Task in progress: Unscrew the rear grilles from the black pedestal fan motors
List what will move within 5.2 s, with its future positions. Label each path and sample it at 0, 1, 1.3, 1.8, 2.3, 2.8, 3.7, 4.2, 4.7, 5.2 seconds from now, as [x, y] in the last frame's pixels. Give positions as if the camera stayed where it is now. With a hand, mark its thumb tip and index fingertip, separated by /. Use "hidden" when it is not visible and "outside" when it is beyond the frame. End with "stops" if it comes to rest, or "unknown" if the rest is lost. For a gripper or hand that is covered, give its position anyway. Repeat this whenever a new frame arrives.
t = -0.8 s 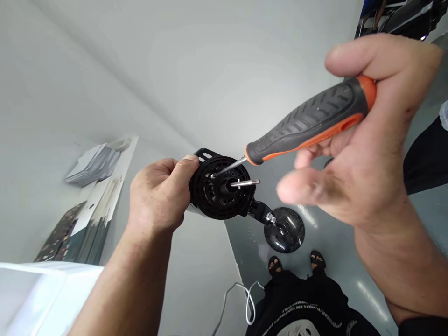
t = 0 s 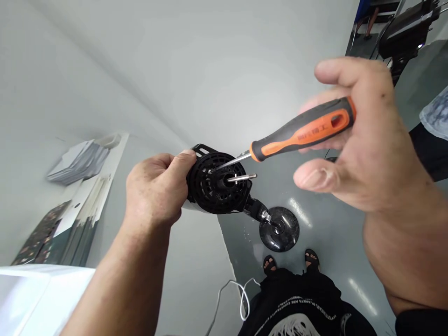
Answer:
orange and gray screwdriver: [290, 136] [292, 146] [295, 143] [295, 145] [299, 154] [297, 150] [295, 142] [294, 139] [288, 140] [293, 145]
right hand: [283, 155]/[291, 94] [290, 159]/[295, 103] [291, 124]/[304, 114] [290, 156]/[316, 127] [297, 163]/[309, 115] unknown

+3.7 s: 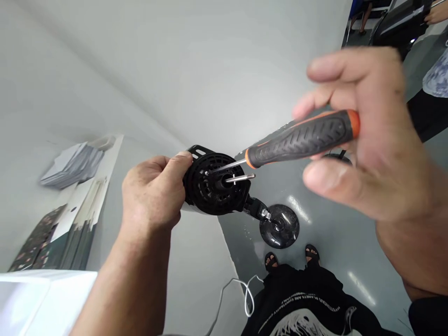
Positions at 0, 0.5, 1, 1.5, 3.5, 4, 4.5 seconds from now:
orange and gray screwdriver: [290, 141] [290, 137] [284, 138] [289, 143] [287, 140] stops
right hand: [292, 140]/[304, 106] [271, 144]/[281, 104] [292, 135]/[313, 116] [290, 144]/[300, 113] [283, 115]/[284, 99] [275, 115]/[302, 96] [278, 137]/[278, 102]

